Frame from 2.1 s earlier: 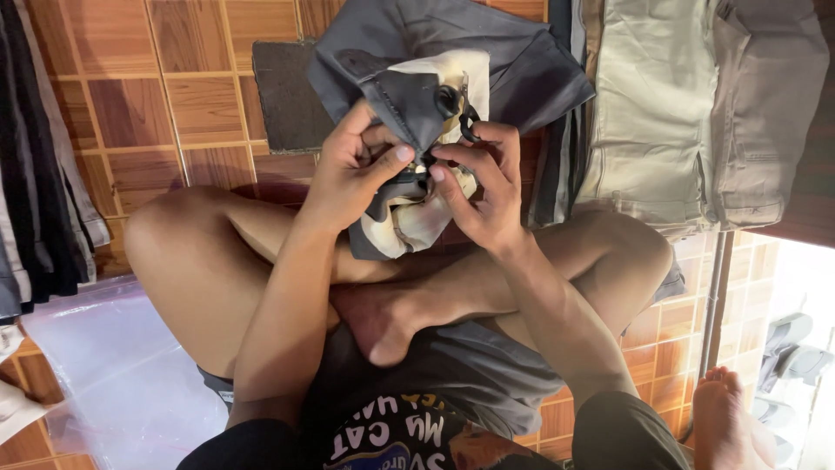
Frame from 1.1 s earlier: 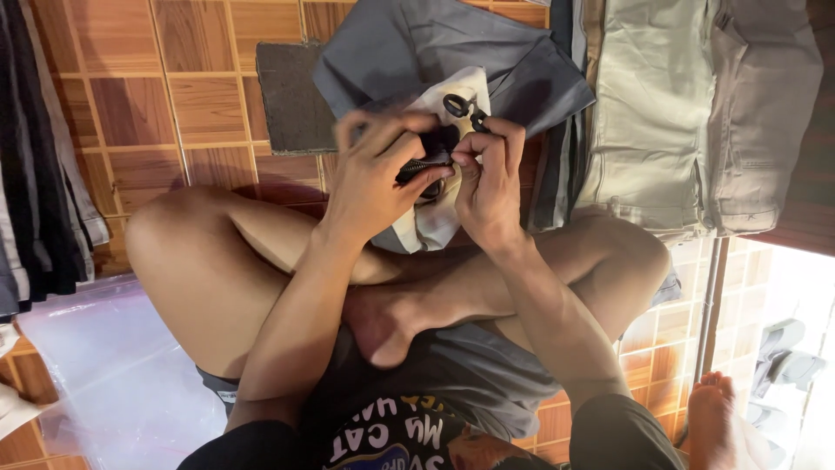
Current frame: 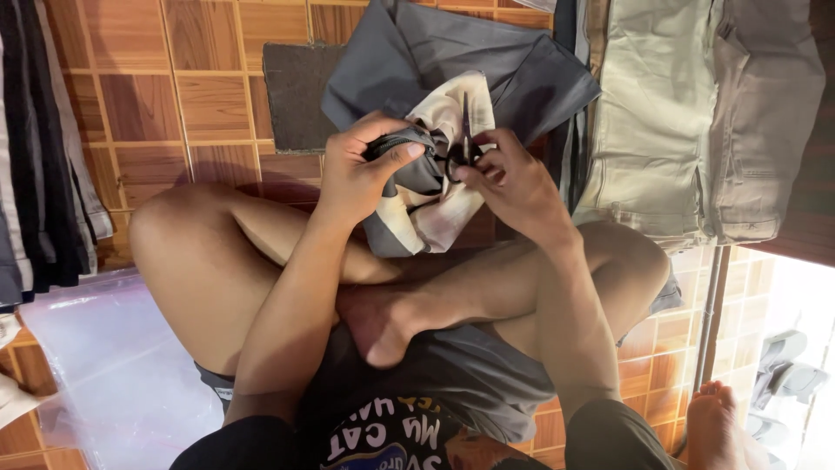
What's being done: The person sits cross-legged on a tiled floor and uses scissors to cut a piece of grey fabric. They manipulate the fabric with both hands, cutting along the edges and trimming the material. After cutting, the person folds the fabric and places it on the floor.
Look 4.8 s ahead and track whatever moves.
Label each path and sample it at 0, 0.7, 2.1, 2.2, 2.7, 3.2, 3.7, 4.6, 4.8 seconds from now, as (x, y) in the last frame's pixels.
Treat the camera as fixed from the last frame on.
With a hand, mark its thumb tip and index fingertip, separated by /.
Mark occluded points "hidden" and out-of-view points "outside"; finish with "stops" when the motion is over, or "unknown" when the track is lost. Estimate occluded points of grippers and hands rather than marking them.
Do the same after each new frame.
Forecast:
black-handled scissors: (466, 144) (459, 179) (453, 181) (453, 181) (458, 176) (514, 101) (491, 99) (556, 106) (589, 146)
left hand: (420, 135)/(419, 128) (428, 152)/(423, 146) (432, 167)/(427, 165) (432, 170)/(425, 166) (431, 165)/(426, 155) (440, 183)/(434, 169) (469, 247)/(453, 235) (460, 250)/(452, 237) (477, 237)/(463, 224)
right hand: (454, 173)/(475, 145) (459, 216)/(472, 153) (456, 216)/(468, 182) (459, 213)/(471, 181) (467, 195)/(472, 163) (515, 124)/(503, 123) (487, 116)/(478, 106) (542, 139)/(555, 127) (597, 163)/(585, 144)

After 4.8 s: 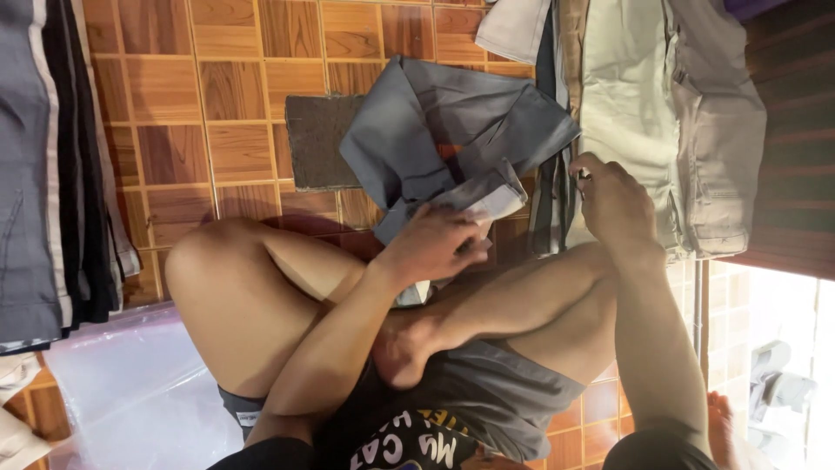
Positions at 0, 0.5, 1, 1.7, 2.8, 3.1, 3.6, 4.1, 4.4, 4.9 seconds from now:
grey trousers: (441, 154) (441, 160) (424, 149) (425, 151) (439, 148) (432, 147) (416, 146) (437, 144) (448, 134) (442, 125)
black-handled scissors: (578, 172) (530, 56) outside outside hidden hidden hidden hidden hidden hidden
left hand: (484, 257)/(470, 246) (421, 215)/(400, 205) (416, 204)/(398, 203) (364, 161)/(366, 150) (385, 147)/(398, 156) (358, 142)/(368, 126) (337, 132)/(361, 141) (373, 159)/(362, 149) (355, 141)/(355, 141) (367, 179)/(318, 121)
right hand: (585, 187)/(573, 171) (553, 55)/(551, 48) outside (469, 177)/(468, 167) (482, 169)/(484, 135) (482, 178)/(478, 160) (493, 158)/(475, 140) (528, 137)/(548, 151) (562, 110)/(559, 148) (555, 145)/(564, 129)

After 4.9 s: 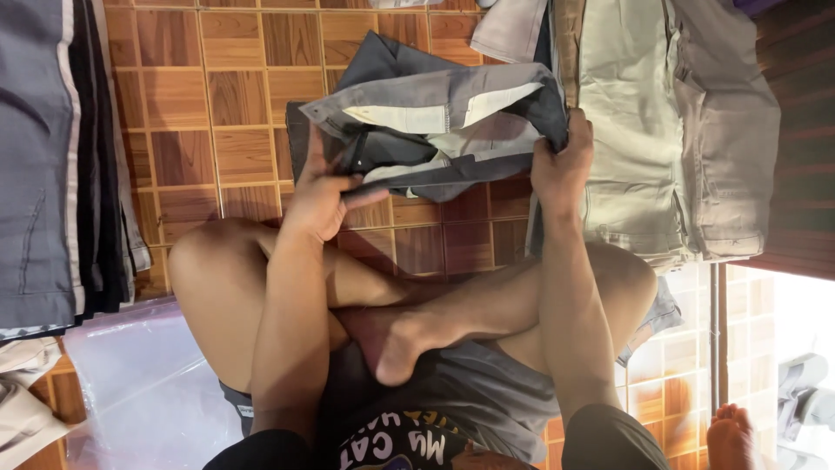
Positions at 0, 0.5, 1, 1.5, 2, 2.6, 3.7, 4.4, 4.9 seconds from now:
grey trousers: (433, 124) (418, 130) (404, 158) (409, 209) (380, 126) (370, 152) (363, 117) (304, 107) (346, 118)
left hand: (361, 177)/(316, 122) (279, 131)/(255, 124) (336, 155)/(339, 132) (282, 257)/(307, 239) (168, 140)/(179, 100) (245, 170)/(250, 192) (314, 197)/(299, 150) outside (87, 176)/(102, 165)
right hand: (547, 142)/(555, 127) (464, 191)/(470, 153) (456, 208)/(430, 207) (463, 207)/(483, 191) (467, 226)/(466, 194) (423, 201)/(414, 171) (397, 189)/(398, 147) (605, 81)/(617, 73) (576, 186)/(565, 177)

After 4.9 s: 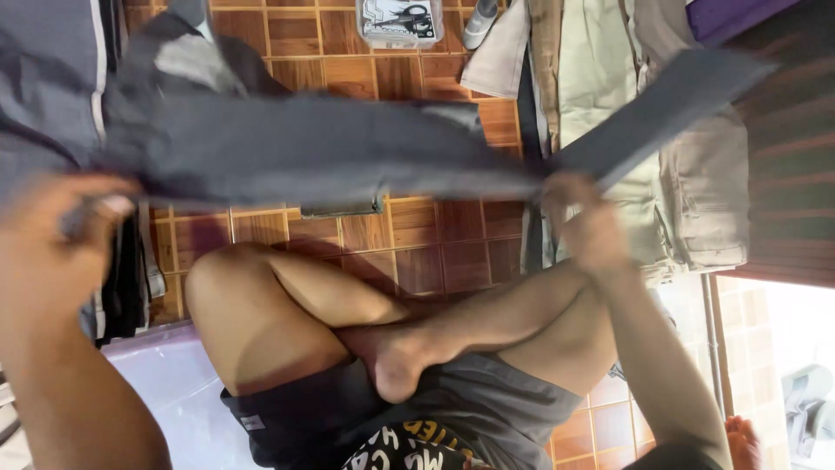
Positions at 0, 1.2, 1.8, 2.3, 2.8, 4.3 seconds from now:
grey trousers: (346, 144) (346, 157) (339, 164) (349, 154) (341, 146) (330, 129)
left hand: (116, 200)/(129, 190) (293, 129)/(238, 100) (303, 152)/(279, 126) (309, 141)/(275, 114) (323, 172)/(267, 146) (266, 152)/(219, 127)
right hand: (558, 199)/(547, 191) (552, 80)/(548, 95) (407, 171)/(398, 148) (530, 114)/(539, 95) (450, 213)/(423, 176) (461, 188)/(470, 155)

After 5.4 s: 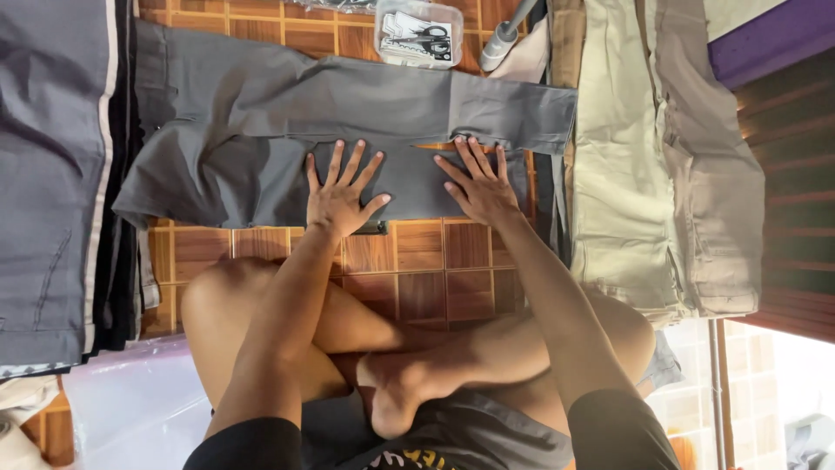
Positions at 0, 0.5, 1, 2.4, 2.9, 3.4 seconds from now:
lint roller: (502, 40) (502, 40) (506, 37) (388, 200) (455, 182) (504, 189)
left hand: (388, 195)/(381, 155) (386, 191)/(377, 148) (390, 189)/(377, 145) (384, 227)/(351, 159) stops
right hand: (447, 185)/(436, 160) (473, 145)/(484, 120) (541, 15)/(506, 15) (405, 235)/(402, 233) (456, 218)/(457, 213) (496, 222)/(489, 221)

